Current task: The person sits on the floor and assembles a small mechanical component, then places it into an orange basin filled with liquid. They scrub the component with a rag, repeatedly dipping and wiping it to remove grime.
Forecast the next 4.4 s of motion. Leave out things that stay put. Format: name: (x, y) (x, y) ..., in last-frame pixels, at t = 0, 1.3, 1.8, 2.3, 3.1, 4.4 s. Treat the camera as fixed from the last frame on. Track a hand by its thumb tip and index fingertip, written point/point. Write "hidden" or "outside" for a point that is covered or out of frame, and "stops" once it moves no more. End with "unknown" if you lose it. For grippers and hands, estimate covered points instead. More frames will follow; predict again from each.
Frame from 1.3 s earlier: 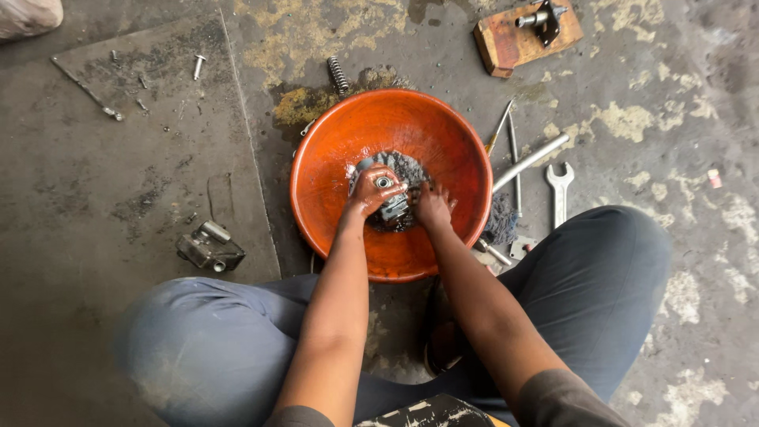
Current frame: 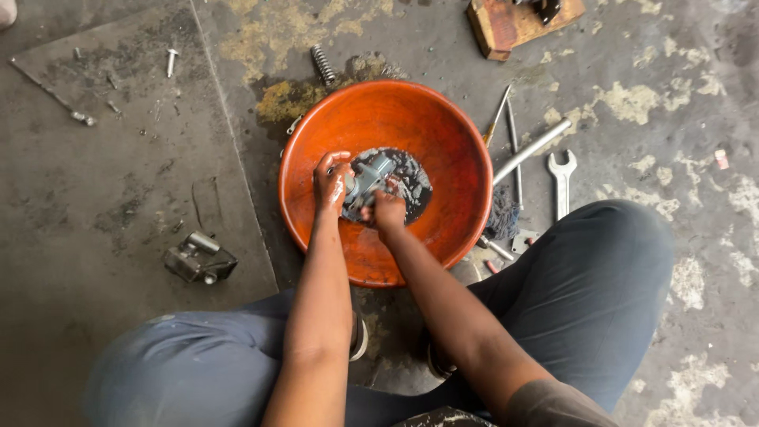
right hand: (372, 191)/(370, 198) (376, 188)/(377, 184) (367, 194)/(371, 202) (403, 213)/(404, 203) (371, 215)/(364, 191) (397, 186)/(405, 165)

